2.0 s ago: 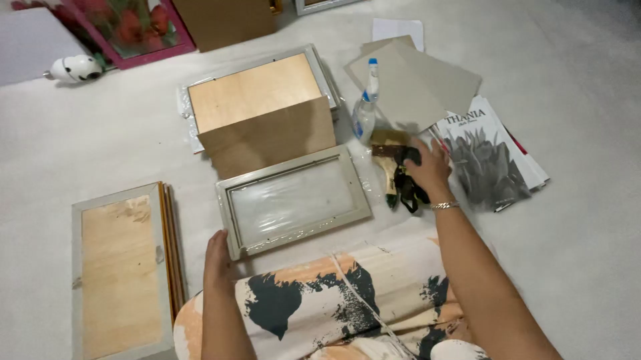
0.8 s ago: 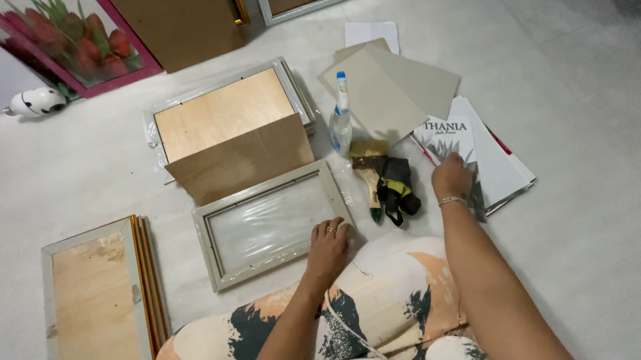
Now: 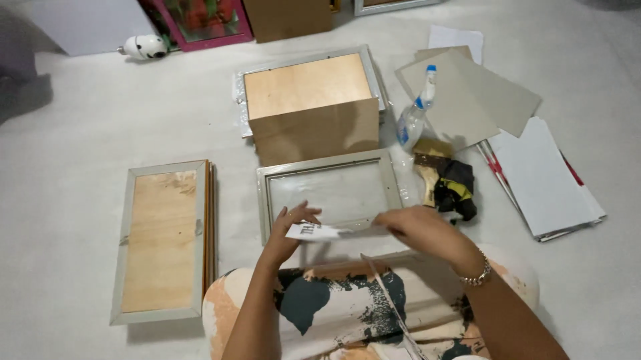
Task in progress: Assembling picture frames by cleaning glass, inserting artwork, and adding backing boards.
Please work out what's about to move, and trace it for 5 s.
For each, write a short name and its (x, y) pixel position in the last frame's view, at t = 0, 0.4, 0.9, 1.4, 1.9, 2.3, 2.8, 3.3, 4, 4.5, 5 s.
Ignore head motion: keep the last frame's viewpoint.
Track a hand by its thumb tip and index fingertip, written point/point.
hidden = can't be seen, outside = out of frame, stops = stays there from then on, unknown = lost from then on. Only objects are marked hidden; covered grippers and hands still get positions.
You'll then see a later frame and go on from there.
black-and-white tulip print sheet: (340, 231) (330, 197) (326, 196) stops
wide wooden-handled paintbrush: (431, 169) (431, 169) (431, 169) (431, 169) (431, 169) (430, 166) (423, 166) (427, 170) (458, 158) (444, 161) (425, 169)
clear plastic sheet: (406, 188) (406, 188) (406, 188) (406, 188) (406, 188) (406, 188) (406, 188) (406, 188) (407, 174) (358, 174) (316, 189)
black and yellow cloth: (456, 190) (456, 190) (456, 190) (456, 190) (456, 190) (456, 190) (459, 197) (470, 203) stops
left hand: (318, 232)/(312, 212) (295, 204)/(285, 202) (297, 217)/(289, 192) (291, 220)/(280, 194) (287, 229)/(265, 202) (291, 227)/(261, 202) (285, 227)/(262, 202) (293, 207)/(279, 188) (427, 205)/(429, 196) (348, 164)/(325, 157) (262, 212)/(249, 208)
right hand: (394, 228)/(380, 222) (388, 176)/(396, 158) (370, 195)/(367, 176) (369, 200)/(367, 179) (376, 202)/(382, 177) (415, 184)/(431, 177) (422, 169)/(427, 175) (416, 192)/(436, 176) (443, 171)/(445, 173) (430, 179)/(444, 176) (397, 190)/(406, 175)

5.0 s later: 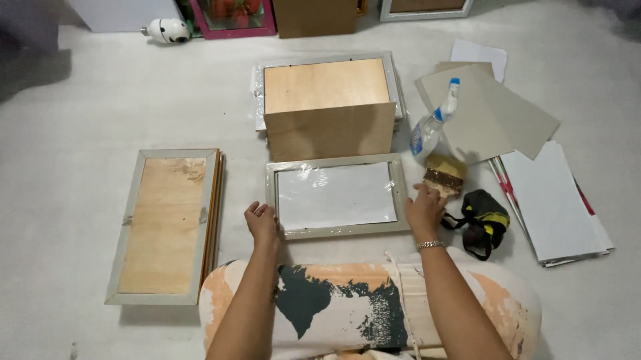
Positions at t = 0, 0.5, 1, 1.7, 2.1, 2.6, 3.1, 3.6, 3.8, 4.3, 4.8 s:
clear plastic sheet: (330, 192) (326, 206) (325, 213) (310, 216) (294, 210) (240, 217) (240, 217) (240, 217) (240, 217) (240, 217) hidden
plywood backing board: (330, 132) (330, 132) (330, 132) (330, 132) (330, 132) (333, 138) (353, 131) (377, 198) (377, 199) (369, 201) (348, 204)
left hand: (272, 209)/(259, 203) (290, 215)/(264, 209) (287, 221)/(268, 207) (287, 222)/(267, 211) (286, 219)/(266, 212) (285, 217)/(266, 212) (284, 215)/(268, 210) (285, 217)/(266, 209) (288, 219)/(267, 209) (291, 224)/(269, 211) (303, 225)/(272, 217)
right hand: (411, 201)/(421, 186) (384, 215)/(383, 199) (398, 216)/(406, 187) (375, 203)/(384, 180) (370, 206)/(380, 181) (383, 144)/(404, 128) (419, 123)/(422, 128) (441, 182)/(439, 187) (439, 186)/(441, 190) (430, 190)/(434, 192) (407, 194)/(417, 193)

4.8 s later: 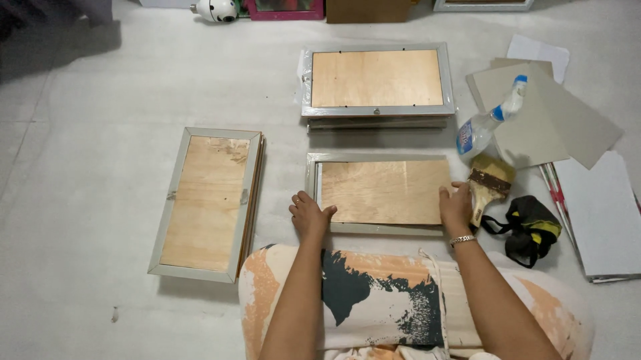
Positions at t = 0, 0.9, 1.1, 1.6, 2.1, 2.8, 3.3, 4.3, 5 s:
left hand: (334, 210)/(304, 198) (326, 207)/(304, 198) (328, 207)/(303, 196) (393, 249)/(398, 226) (392, 257)/(396, 226) (368, 229)/(362, 201) (363, 239)/(363, 202) (313, 199)/(307, 194) (326, 196)/(283, 184)
right hand: (442, 187)/(452, 187) (432, 199)/(446, 182) (428, 237)/(433, 193) (425, 227)/(433, 192) (426, 221)/(433, 191) (426, 217)/(433, 189) (426, 216)/(432, 190) (473, 213)/(503, 198) (490, 185)/(492, 174)

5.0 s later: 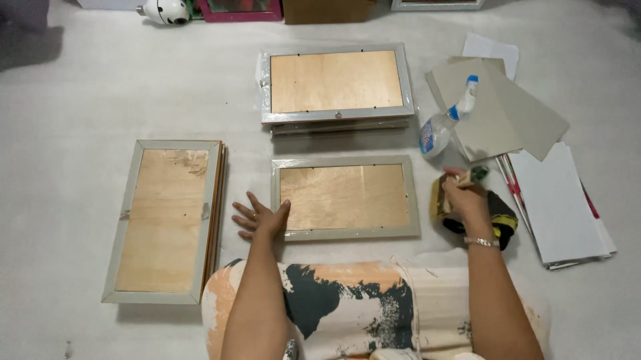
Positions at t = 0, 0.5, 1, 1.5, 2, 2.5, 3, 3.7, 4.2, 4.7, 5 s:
wide wooden-handled paintbrush: (453, 188) (414, 155) (412, 149) (388, 209) (298, 205) (294, 188) (277, 175) (396, 173) (258, 169) (369, 171) (418, 196)
left hand: (291, 202)/(246, 192) (289, 200)/(247, 193) (285, 199)/(245, 195) (272, 192)/(244, 194) (264, 192)/(247, 194) (267, 191)/(246, 194) (293, 208)/(243, 193) stops
right hand: (448, 182)/(450, 171) (408, 150)/(407, 142) (404, 149)/(407, 136) (384, 221)/(379, 208) (290, 208)/(288, 199) (289, 171)/(285, 168) (279, 181)/(273, 167) (401, 178)/(395, 165) (262, 180)/(256, 166) (372, 181)/(368, 166) (417, 207)/(415, 195)

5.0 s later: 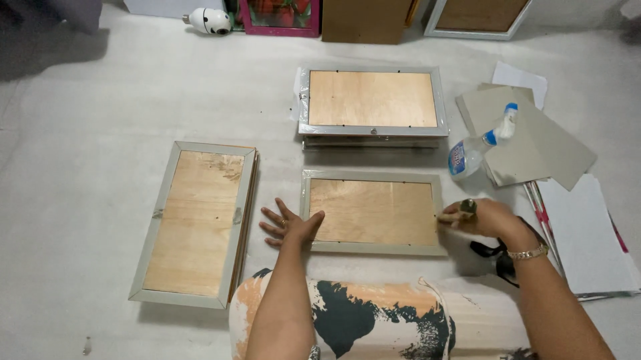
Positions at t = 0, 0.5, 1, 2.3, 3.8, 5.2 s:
wide wooden-handled paintbrush: (453, 216) (431, 166) (407, 166) (334, 215) (447, 195) (386, 220)
left hand: (326, 216)/(275, 199) (326, 216)/(275, 200) (325, 216)/(274, 199) (296, 198)/(275, 197) (297, 199)/(275, 199) (270, 219)/(280, 215)
right hand: (451, 228)/(448, 215) (426, 179)/(423, 164) (403, 175)/(394, 162) (325, 210)/(321, 202) (437, 186)/(444, 186) (385, 227)/(387, 214)

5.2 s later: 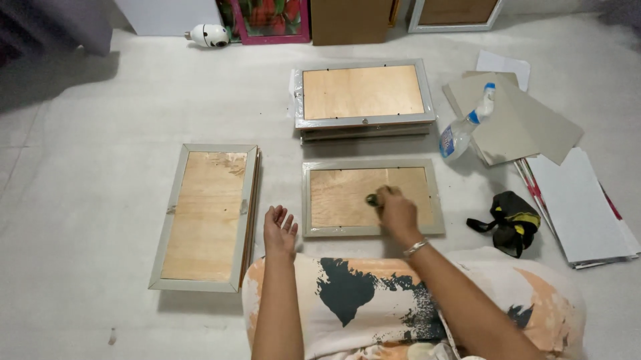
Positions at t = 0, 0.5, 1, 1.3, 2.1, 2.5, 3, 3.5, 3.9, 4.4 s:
wide wooden-handled paintbrush: (379, 199) (328, 212) (461, 194) (421, 208) (372, 175) (353, 151) (328, 167) (314, 168) (344, 168) (433, 174)
left hand: (271, 207)/(281, 205) (260, 207)/(275, 204) (261, 203)/(278, 200) (260, 202)/(277, 199) (261, 198)/(277, 194) (264, 197)/(280, 195) stops
right hand: (378, 205)/(379, 194) (322, 211)/(321, 199) (451, 199)/(453, 185) (417, 208)/(412, 198) (369, 178)/(368, 167) (354, 152)/(354, 140) (322, 170)/(323, 159) (316, 168)/(313, 162) (342, 160)/(342, 156) (425, 170)/(428, 166)

